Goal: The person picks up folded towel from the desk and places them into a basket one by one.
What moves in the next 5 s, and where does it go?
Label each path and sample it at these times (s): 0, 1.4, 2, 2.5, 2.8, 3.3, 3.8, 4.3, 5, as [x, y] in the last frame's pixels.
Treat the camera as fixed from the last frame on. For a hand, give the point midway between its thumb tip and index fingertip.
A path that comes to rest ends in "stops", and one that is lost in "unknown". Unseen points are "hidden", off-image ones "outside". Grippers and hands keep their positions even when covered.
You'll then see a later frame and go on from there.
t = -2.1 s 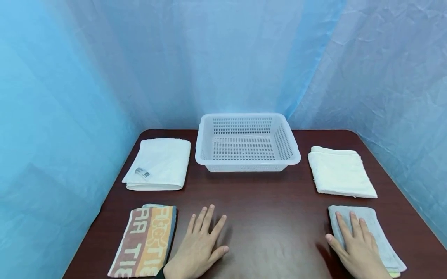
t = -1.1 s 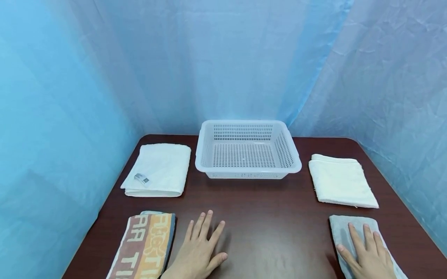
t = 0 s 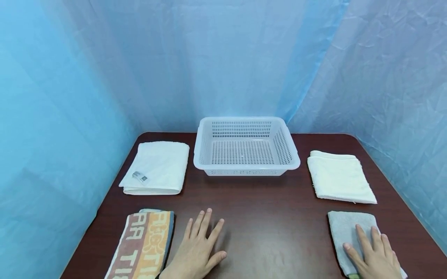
folded gray towel with yellow edge: [364, 246] [364, 246] [364, 246] [363, 245] [361, 245] [358, 245] [354, 244] [350, 243] [344, 243]
right hand: [353, 232] [360, 237] stops

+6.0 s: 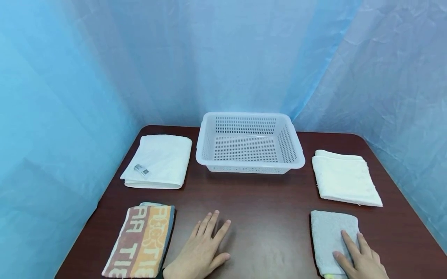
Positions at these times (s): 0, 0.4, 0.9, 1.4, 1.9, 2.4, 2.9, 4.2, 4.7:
folded gray towel with yellow edge: [341, 246] [338, 245] [334, 244] [331, 243] [329, 242] [326, 241] [322, 241] [311, 241] [310, 241]
right hand: [339, 241] [336, 240] [333, 238] [331, 238] [329, 238] [325, 237] [322, 237] [312, 236] [310, 236]

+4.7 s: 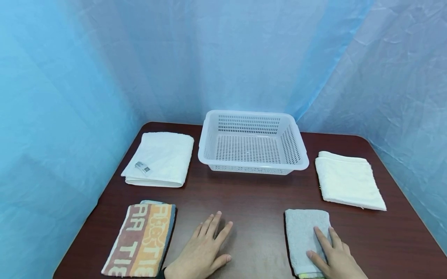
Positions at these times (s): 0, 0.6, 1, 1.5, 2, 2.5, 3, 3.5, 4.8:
folded gray towel with yellow edge: [312, 243] [308, 243] [306, 243] [302, 241] [297, 240] [294, 240] [291, 239] [288, 239] [281, 238]
right hand: [312, 239] [310, 239] [307, 238] [302, 237] [298, 236] [295, 235] [292, 235] [289, 235] [282, 234]

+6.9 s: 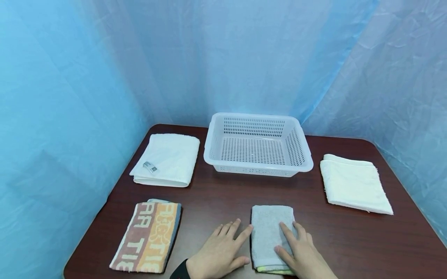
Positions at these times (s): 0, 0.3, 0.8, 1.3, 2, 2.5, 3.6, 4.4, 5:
left hand: [253, 241] [253, 242] [252, 243] [248, 249] [247, 251] [251, 252] [255, 250] stops
right hand: [278, 235] [276, 236] [274, 237] [273, 236] [271, 236] [273, 235] [282, 226] [282, 224] [278, 224]

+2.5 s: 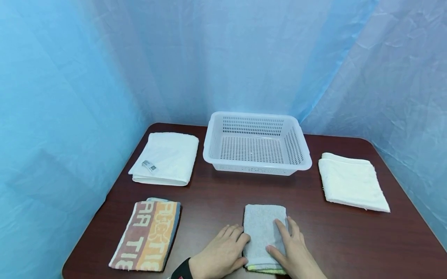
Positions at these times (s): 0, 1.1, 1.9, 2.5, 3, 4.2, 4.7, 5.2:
folded gray towel with yellow edge: [266, 238] [266, 237] [268, 237] [267, 237] [266, 238] [266, 218] [270, 200] [270, 177]
left hand: [250, 250] [255, 248] [256, 250] [256, 249] [255, 250] [253, 225] [256, 208] [255, 184]
right hand: [272, 233] [281, 224] [281, 222] [277, 222] [275, 222] [277, 215] [281, 198] [281, 176]

